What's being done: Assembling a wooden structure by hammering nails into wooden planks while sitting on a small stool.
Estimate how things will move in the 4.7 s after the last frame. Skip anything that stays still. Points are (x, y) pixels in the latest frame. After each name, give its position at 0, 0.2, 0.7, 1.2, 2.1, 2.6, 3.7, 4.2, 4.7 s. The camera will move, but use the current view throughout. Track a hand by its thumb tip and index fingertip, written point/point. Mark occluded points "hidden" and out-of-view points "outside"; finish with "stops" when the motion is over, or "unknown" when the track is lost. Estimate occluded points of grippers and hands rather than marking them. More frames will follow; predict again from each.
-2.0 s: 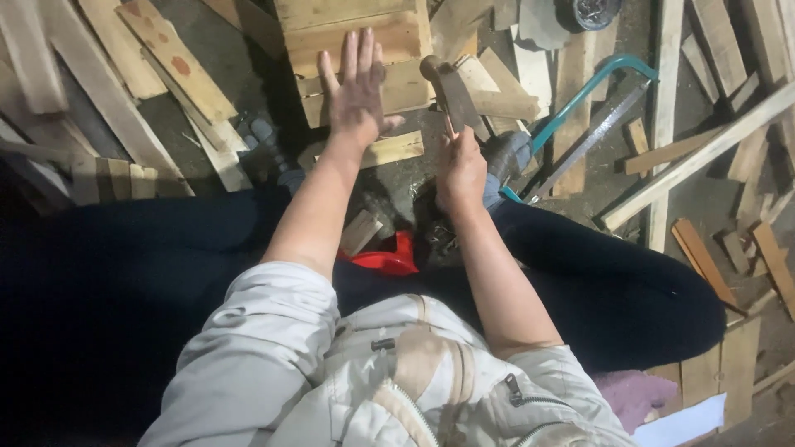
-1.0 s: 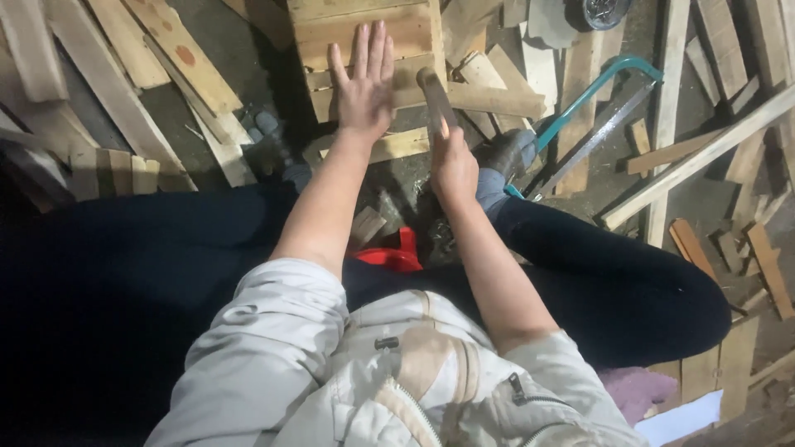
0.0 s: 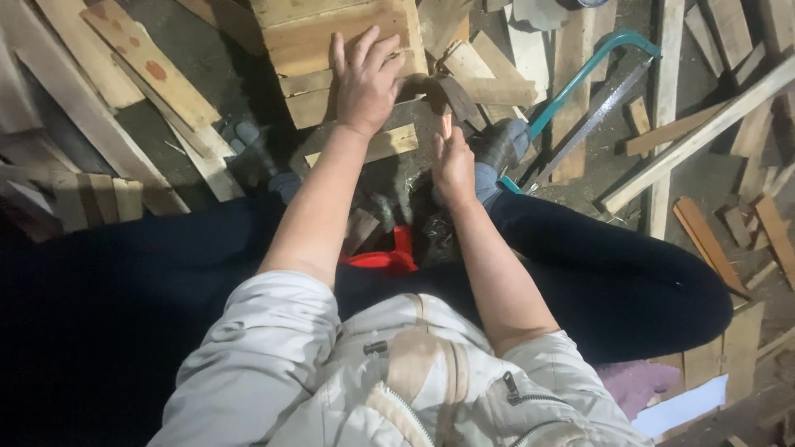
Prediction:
left hand: (403, 76)/(404, 60) (406, 69)/(402, 57) (399, 72)/(402, 60) (404, 74)/(401, 54) (391, 104)/(388, 48) (390, 100)/(388, 47) (376, 103)/(391, 51) (383, 109)/(392, 55) (389, 112)/(393, 56)

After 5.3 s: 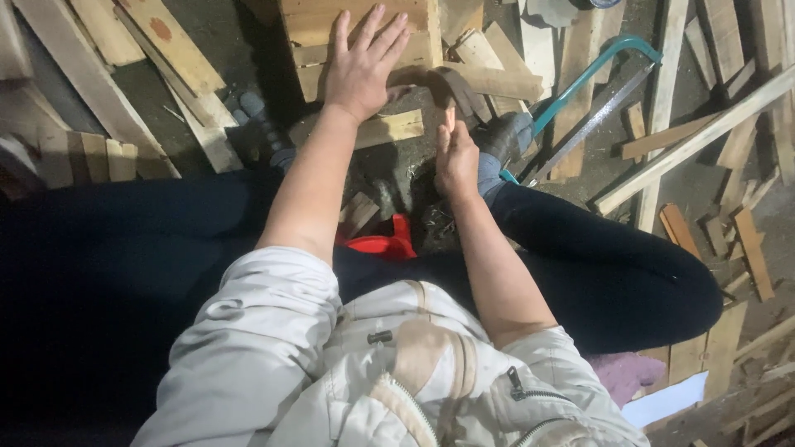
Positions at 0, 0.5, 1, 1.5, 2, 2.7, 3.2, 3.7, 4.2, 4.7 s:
claw hammer with wooden handle: (451, 99) (455, 93) (455, 94) (451, 96) (455, 94) (458, 84) (456, 81) (460, 79) (469, 88) (442, 92)
right hand: (443, 128)/(447, 139) (446, 120)/(450, 137) (444, 121)/(450, 134) (443, 124)/(448, 133) (444, 121)/(447, 135) (453, 114)/(462, 119) (449, 116)/(461, 121) (452, 115)/(461, 119) (456, 124)/(460, 110) (441, 121)/(452, 119)

